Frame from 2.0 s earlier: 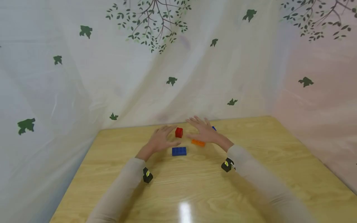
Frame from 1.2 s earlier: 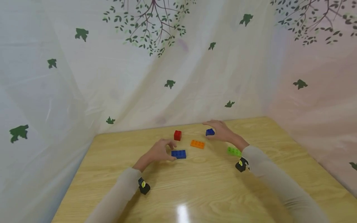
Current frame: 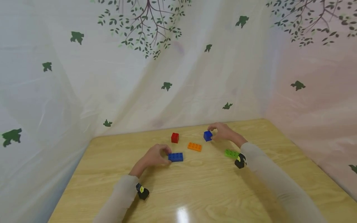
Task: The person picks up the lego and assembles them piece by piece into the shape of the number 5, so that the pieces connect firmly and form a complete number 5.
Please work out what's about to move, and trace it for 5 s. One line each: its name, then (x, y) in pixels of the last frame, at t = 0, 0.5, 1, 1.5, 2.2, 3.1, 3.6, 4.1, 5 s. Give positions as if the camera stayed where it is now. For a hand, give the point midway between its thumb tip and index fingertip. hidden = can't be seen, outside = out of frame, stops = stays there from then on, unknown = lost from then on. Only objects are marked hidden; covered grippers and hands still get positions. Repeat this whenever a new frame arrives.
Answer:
small blue square brick: (208, 136) (207, 136) (205, 133) (195, 131) (182, 141) (179, 147) stops
right hand: (210, 135) (208, 134) (207, 131) (197, 130) (184, 140) (181, 145) (180, 145) (179, 147) (180, 149)

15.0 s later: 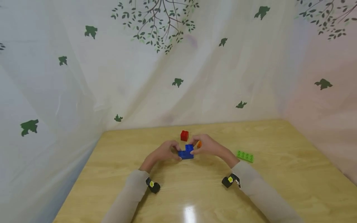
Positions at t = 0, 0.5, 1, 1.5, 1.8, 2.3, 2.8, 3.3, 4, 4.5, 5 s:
flat orange brick: (200, 144) (200, 144) (200, 144) (200, 144) (200, 144) (200, 144) (200, 144) (200, 144) (203, 145) (202, 145) (196, 138)
right hand: (190, 149) (190, 149) (190, 148) (194, 142) (198, 139) (203, 141) (206, 145) (207, 147) (208, 147) (207, 146) (203, 140)

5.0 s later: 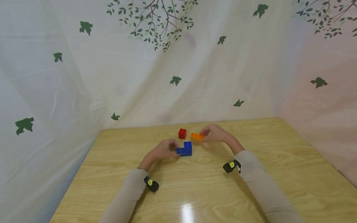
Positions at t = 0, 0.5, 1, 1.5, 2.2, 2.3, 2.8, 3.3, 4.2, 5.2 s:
flat orange brick: (197, 137) (189, 135) (186, 136) (184, 140) (183, 143) stops
right hand: (202, 138) (194, 136) (190, 138) (188, 140) (187, 143) stops

